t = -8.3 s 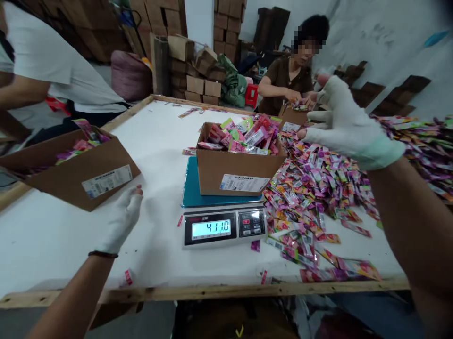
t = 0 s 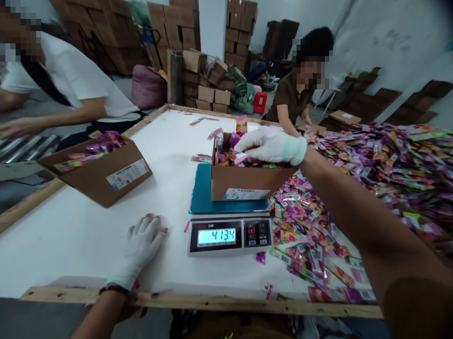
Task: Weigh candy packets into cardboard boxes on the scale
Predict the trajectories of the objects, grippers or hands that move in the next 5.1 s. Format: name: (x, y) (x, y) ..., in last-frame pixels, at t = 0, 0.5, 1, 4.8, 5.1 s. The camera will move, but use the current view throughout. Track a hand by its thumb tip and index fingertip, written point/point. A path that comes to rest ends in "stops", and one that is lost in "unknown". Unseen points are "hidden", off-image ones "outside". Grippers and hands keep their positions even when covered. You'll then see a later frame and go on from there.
handful of candy packets: (242, 153) (356, 108) (314, 109) hidden hidden
left hand: (161, 228)/(159, 221) (158, 223)/(159, 222) (155, 179)/(152, 169) (150, 227)/(149, 221) (150, 228)/(149, 222)
right hand: (239, 160)/(234, 159) (346, 110)/(348, 103) (312, 117)/(302, 108) unknown

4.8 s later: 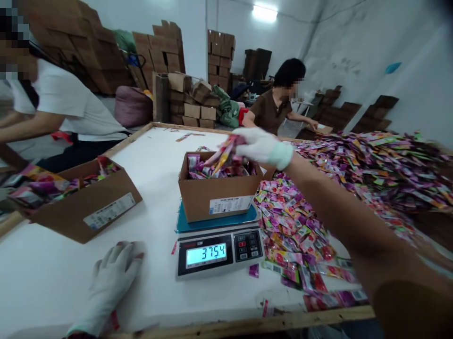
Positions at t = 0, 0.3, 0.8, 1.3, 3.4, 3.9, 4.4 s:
cardboard box of candy: (219, 186) (219, 186) (219, 186) (219, 186) hidden (86, 194) (86, 197)
cardboard box of candy: hidden hidden (266, 163) (266, 163) (260, 158) (229, 180) (235, 182)
left hand: (134, 254)/(132, 247) (134, 256)/(132, 248) (137, 255)/(132, 248) (136, 242)/(135, 237) unknown

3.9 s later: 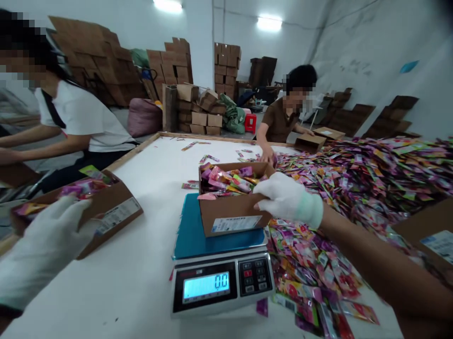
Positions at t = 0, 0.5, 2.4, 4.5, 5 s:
cardboard box of candy: (85, 212) (129, 161) stops
cardboard box of candy: hidden hidden hidden (348, 208) (224, 205)
left hand: (98, 221)/(93, 208) (144, 267)/(142, 259) (144, 271)/(145, 263) unknown
right hand: (258, 203)/(263, 202) (250, 164)/(250, 151) (233, 161)/(242, 159) (374, 220)/(369, 215) (241, 212)/(231, 204)

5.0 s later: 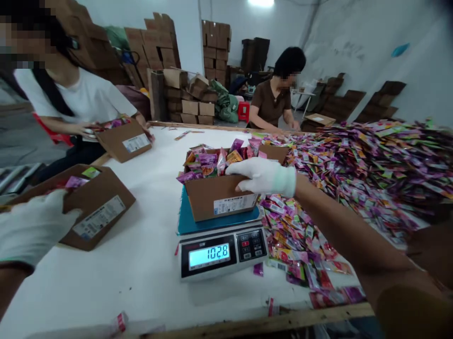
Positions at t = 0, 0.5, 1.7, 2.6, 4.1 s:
right hand: (236, 189)/(227, 182) (229, 183)/(217, 122) unknown

